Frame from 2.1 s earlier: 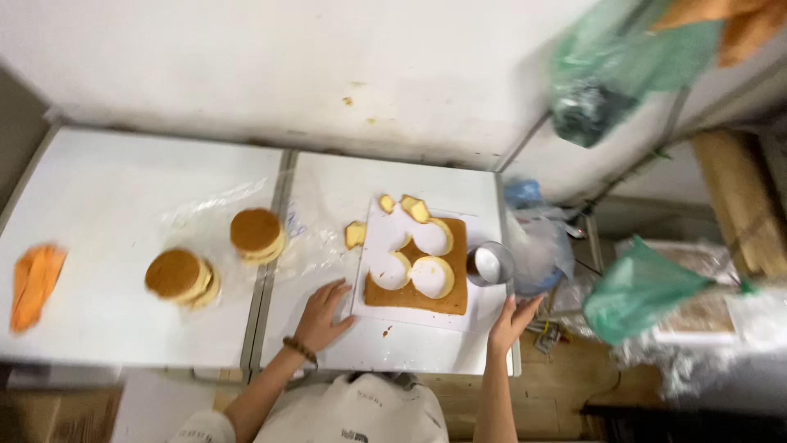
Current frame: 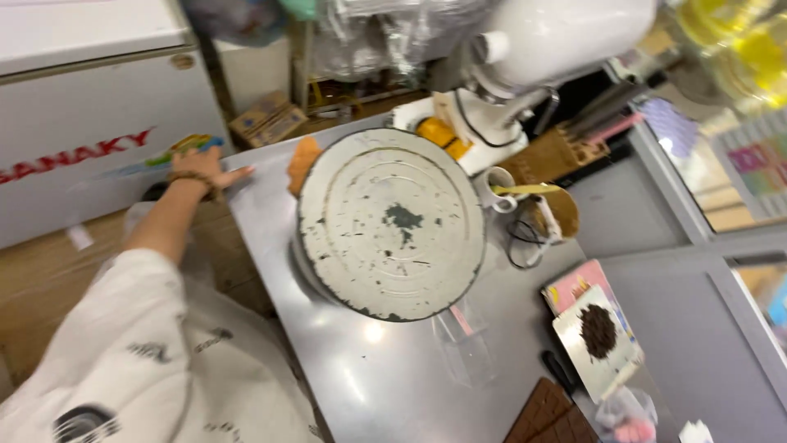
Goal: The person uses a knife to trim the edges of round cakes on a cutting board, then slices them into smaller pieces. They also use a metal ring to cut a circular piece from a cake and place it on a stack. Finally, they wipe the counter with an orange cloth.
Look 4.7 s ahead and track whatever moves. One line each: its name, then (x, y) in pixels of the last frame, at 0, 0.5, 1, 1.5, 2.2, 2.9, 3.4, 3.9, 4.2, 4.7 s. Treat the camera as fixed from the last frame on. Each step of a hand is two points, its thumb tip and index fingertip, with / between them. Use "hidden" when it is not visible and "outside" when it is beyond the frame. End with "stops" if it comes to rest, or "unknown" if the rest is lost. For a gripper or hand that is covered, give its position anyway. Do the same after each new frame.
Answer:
knife with blue handle: hidden hidden hidden (95, 73) (52, 29) (66, 45) (76, 56) (173, 55) (179, 49) (153, 24)
curved corner piece of sponge cake: hidden hidden hidden hidden hidden hidden (2, 16) (55, 46) (98, 77) (68, 45)
left hand: (255, 176)/(215, 153) (276, 218)/(252, 195) (187, 223)/(154, 176) outside (19, 48)/outside (18, 45)/outside (9, 42)/outside (84, 57)/(34, 50) (113, 86)/(91, 93) (73, 68)/(16, 29)

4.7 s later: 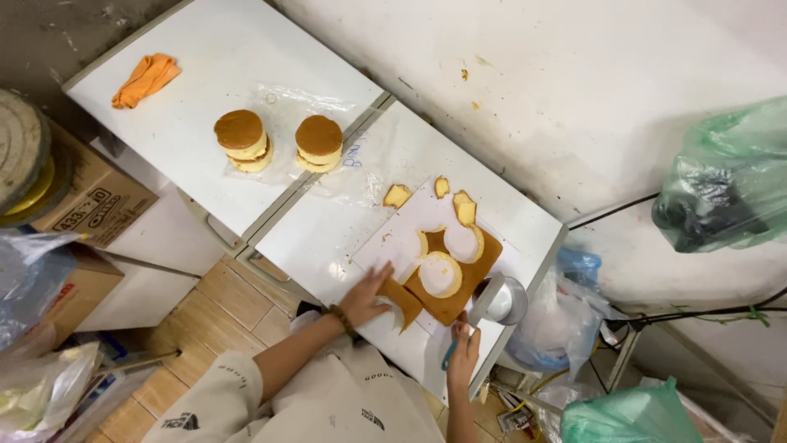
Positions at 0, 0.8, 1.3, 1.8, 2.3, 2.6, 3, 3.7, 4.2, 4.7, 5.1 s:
knife with blue handle: (469, 321) (453, 316) (468, 317) (440, 327) (450, 361) (437, 344) (454, 334) (457, 283) (453, 284) (450, 287) (444, 287)
curved corner piece of sponge cake: (403, 302) (413, 311) (401, 310) (406, 275) (445, 273) (461, 281) (427, 256) (348, 215) stops
left hand: (391, 309)/(389, 266) (408, 298)/(405, 259) (405, 292)/(403, 249) (405, 293)/(409, 250) (426, 296)/(462, 270) (414, 286)/(442, 266) (401, 283)/(421, 271) (383, 254)/(398, 257) (384, 255)/(398, 257) (384, 258)/(399, 261) (388, 261)/(399, 262)
right hand: (467, 327)/(463, 318) (449, 322)/(444, 323) (455, 330)/(452, 328) (437, 327)/(429, 322) (433, 370)/(426, 370) (422, 355)/(421, 355) (444, 350)/(449, 345) (460, 298)/(468, 303) (452, 296)/(460, 307) (448, 298)/(457, 306) (442, 298)/(451, 303)

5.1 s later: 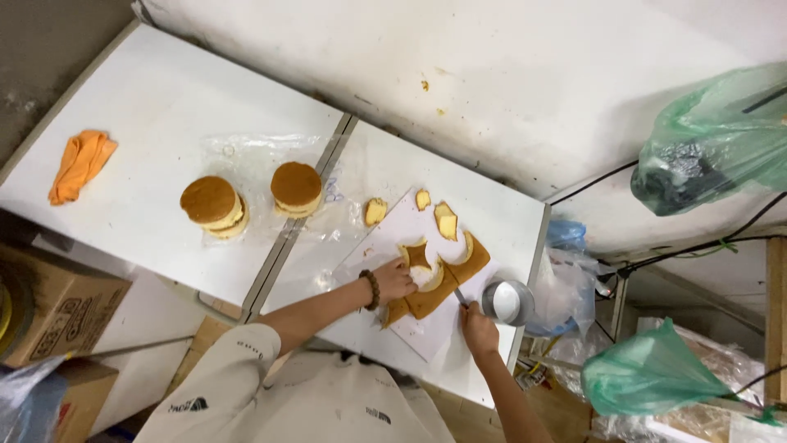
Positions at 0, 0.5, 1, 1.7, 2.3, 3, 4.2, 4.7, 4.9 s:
knife with blue handle: (460, 297) (462, 314) (468, 357) (475, 376) (451, 361) (442, 361) (465, 363) (462, 330) (451, 326)
curved corner piece of sponge cake: (395, 311) (395, 311) (395, 311) (395, 311) (395, 311) (395, 311) (395, 311) (410, 299) (414, 301)
star-shaped cake scrap: (416, 256) (416, 256) (411, 265) (420, 246) (428, 226) stops
long yellow cake scrap: (446, 221) (446, 221) (446, 221) (447, 231) (461, 252) (464, 241) stops
small yellow cake scrap: (423, 199) (423, 199) (423, 199) (423, 199) (423, 199) (438, 229) (452, 220) stops
squarish yellow cake scrap: (375, 212) (375, 212) (375, 212) (375, 212) (375, 212) (375, 212) (444, 240) (451, 236) (451, 236)
left hand: (400, 287)/(411, 286) (375, 299)/(395, 294) (402, 274)/(421, 247) (451, 233)/(458, 213) (457, 256)/(462, 255) (425, 222)/(432, 214) (409, 282)/(434, 258) (402, 298)/(422, 285) (397, 309)/(430, 283)
right hand: (461, 308)/(470, 310) (462, 326)/(468, 328) (452, 362)/(446, 370) (452, 385)/(449, 386) (438, 377)/(437, 381) (433, 379)/(434, 380) (445, 385)/(446, 386) (445, 358)/(446, 351) (432, 356)/(434, 352)

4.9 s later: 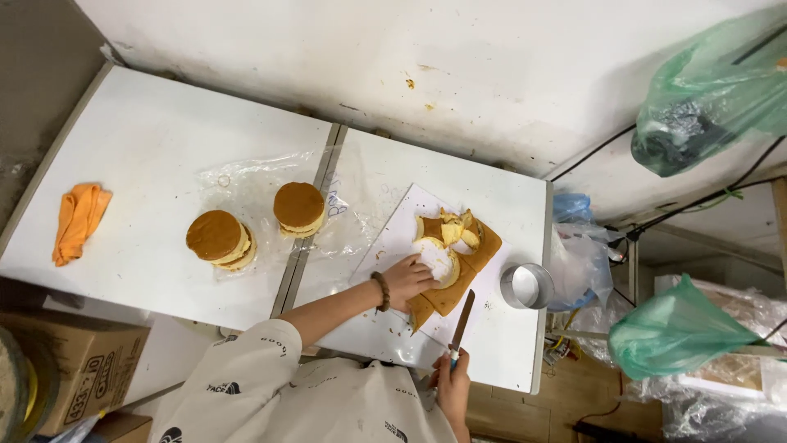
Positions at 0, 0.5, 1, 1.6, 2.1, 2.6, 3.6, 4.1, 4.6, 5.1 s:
knife with blue handle: (460, 331) (479, 338) (455, 345) (455, 345) (455, 345) (455, 345) (469, 339) (429, 296) (427, 293) (424, 284)
metal ring cutter: (526, 285) (526, 285) (526, 285) (465, 281) (412, 294) (513, 298) (514, 319) stops
curved corner piece of sponge cake: (421, 310) (412, 302) (408, 308) (384, 297) stops
left hand: (406, 312)/(435, 282) (393, 298)/(399, 255) (402, 308)/(413, 261) (368, 305)/(366, 265) (369, 306)/(367, 267) (398, 312)/(414, 274) (398, 266)/(419, 262) (390, 298)/(392, 245) stops
right hand: (447, 354)/(448, 349) (469, 358)/(475, 360) (491, 325)/(517, 319) (475, 311)/(468, 306) (416, 325)/(417, 311) (491, 320)/(501, 316) (455, 356)/(482, 343) (454, 324)/(456, 318) (446, 324)/(452, 320) (440, 326)/(448, 328)

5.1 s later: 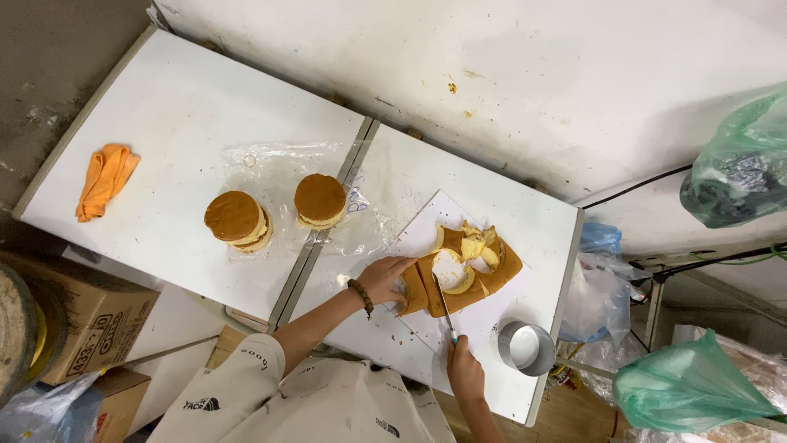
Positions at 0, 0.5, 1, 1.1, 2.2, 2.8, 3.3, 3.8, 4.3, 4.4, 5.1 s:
knife with blue handle: (446, 314) (434, 311) (430, 297) (425, 293) (448, 363) (524, 407) (500, 407) (511, 399) (522, 370) (519, 364) (497, 343)
curved corner piece of sponge cake: (414, 293) (414, 293) (414, 293) (414, 293) (411, 299) (464, 349) (481, 330) (473, 331) (465, 331) (463, 325) (458, 324)
strip of sponge cake: hidden (430, 293) (430, 293) (430, 293) (430, 293) (460, 299) (486, 304) (478, 306) (461, 311) (461, 305) (442, 323)
wedge of sponge cake: hidden hidden hidden hidden hidden hidden hidden (474, 291) (458, 295) (457, 288) (434, 304)
left hand: (405, 304)/(415, 257) (404, 305)/(419, 255) (402, 298)/(421, 256) (402, 295)/(421, 256) (413, 281)/(429, 278) (448, 368)/(463, 325) (478, 342)/(492, 291) (470, 329)/(468, 275) (452, 328)/(454, 283) (450, 324)/(451, 278) (433, 316)/(432, 289)
right hand: (450, 344)/(459, 347) (445, 343)/(457, 348) (445, 326)/(455, 327) (442, 322)/(453, 318) (448, 391)/(460, 390) (484, 414)/(479, 419) (464, 403)/(450, 402) (471, 387)/(469, 373) (481, 350)/(472, 340) (480, 346)/(471, 335) (474, 338)/(460, 332)

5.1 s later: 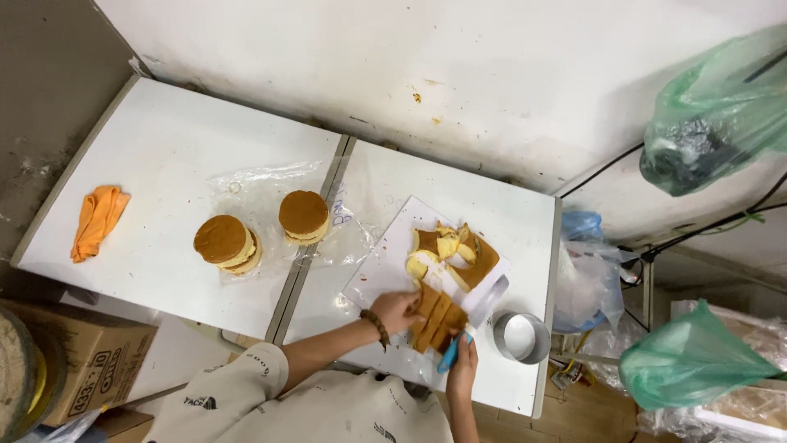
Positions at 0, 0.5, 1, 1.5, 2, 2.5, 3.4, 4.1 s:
knife with blue handle: (471, 324) (462, 295) (475, 333) (458, 330) (462, 319) (464, 322) (477, 359) (467, 329)
curved corner piece of sponge cake: (450, 324) (442, 302) (448, 313) stops
strip of sponge cake: (433, 322) (426, 299) (427, 314) (427, 314) (427, 311) stops
wedge of sponge cake: (423, 305) (417, 282) (413, 300) (411, 308) (420, 294) (419, 294) (418, 306) (418, 306)
left hand: (423, 316)/(420, 291) (419, 292)/(416, 280) (424, 286)/(418, 271) (434, 298)/(450, 289) (409, 353)/(423, 287) (419, 337)/(432, 289) (410, 318)/(454, 275) (432, 332)/(436, 281)
right hand: (466, 334)/(452, 331) (458, 309)/(445, 309) (469, 342)/(467, 328) (456, 345)/(444, 344) (461, 334)/(447, 336) (463, 334)/(449, 335) (464, 384)/(467, 388) (504, 347)/(511, 343)

